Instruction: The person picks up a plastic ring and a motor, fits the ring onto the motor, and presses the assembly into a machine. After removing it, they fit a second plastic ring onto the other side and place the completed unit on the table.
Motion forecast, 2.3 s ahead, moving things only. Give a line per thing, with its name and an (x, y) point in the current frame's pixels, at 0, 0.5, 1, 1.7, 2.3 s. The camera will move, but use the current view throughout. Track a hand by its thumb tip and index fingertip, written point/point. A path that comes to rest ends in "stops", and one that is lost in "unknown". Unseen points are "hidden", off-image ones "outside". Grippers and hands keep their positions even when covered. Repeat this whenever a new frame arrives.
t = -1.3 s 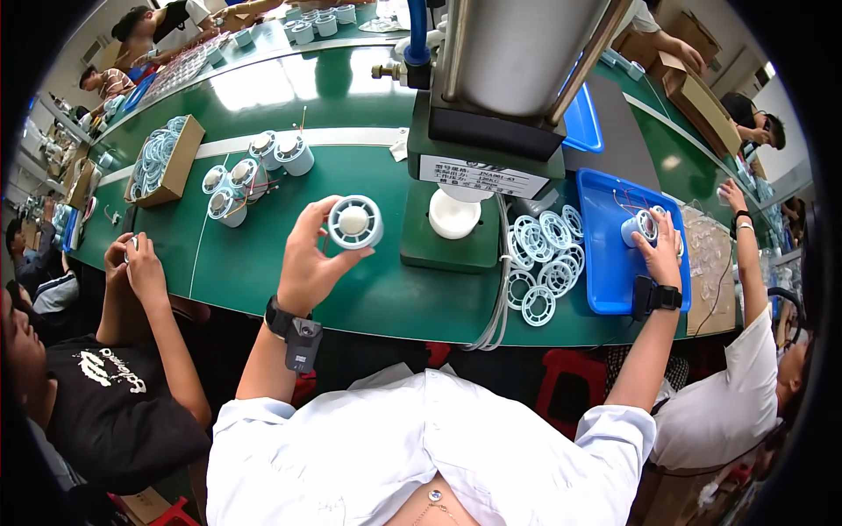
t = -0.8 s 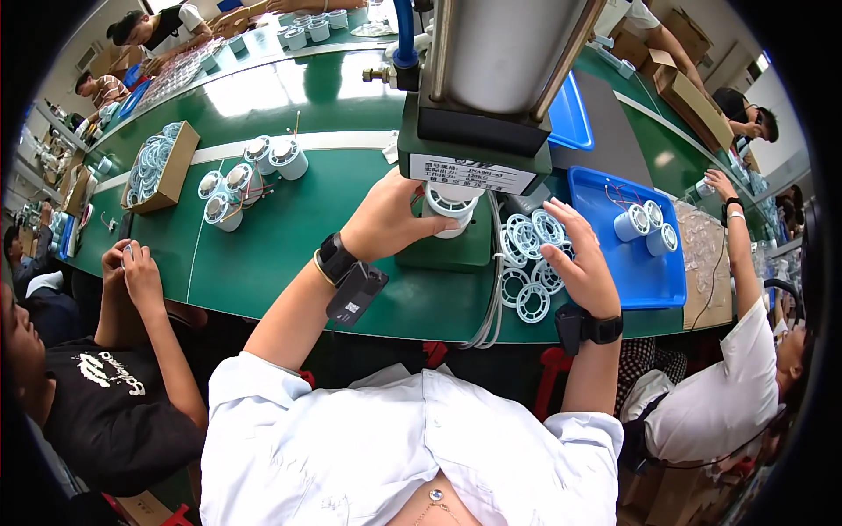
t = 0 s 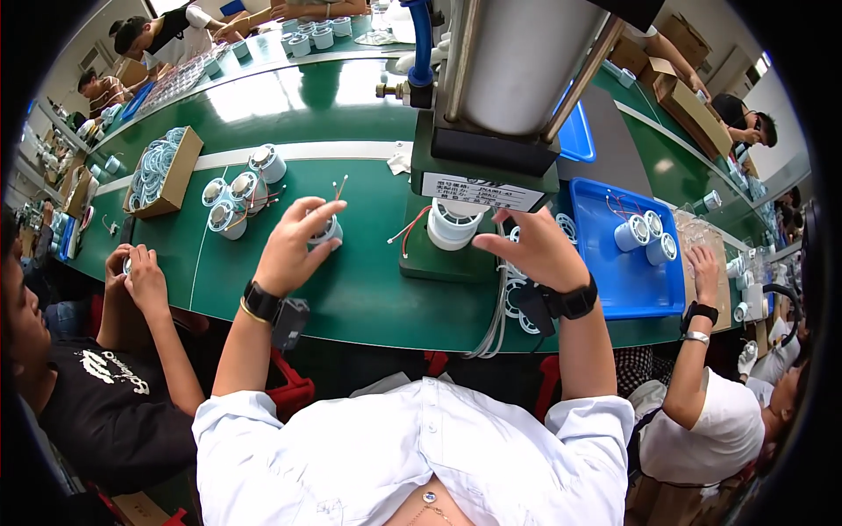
light blue motor assembly with ring: (454, 224) (597, 212) (620, 233) stops
motor in light blue housing: (322, 231) (337, 276) (373, 288) (437, 303) (437, 302)
light blue spoked plastic ring: hidden hidden (557, 246) (439, 301) (442, 299)
left hand: (337, 248)/(341, 208) (328, 300)/(332, 250) (380, 314)/(364, 264) (428, 330)/(427, 280) (436, 329)/(432, 281)
right hand: (476, 235)/(481, 216) (587, 220)/(608, 194) (554, 259)/(558, 241) (444, 334)/(434, 298) (450, 333)/(446, 305)

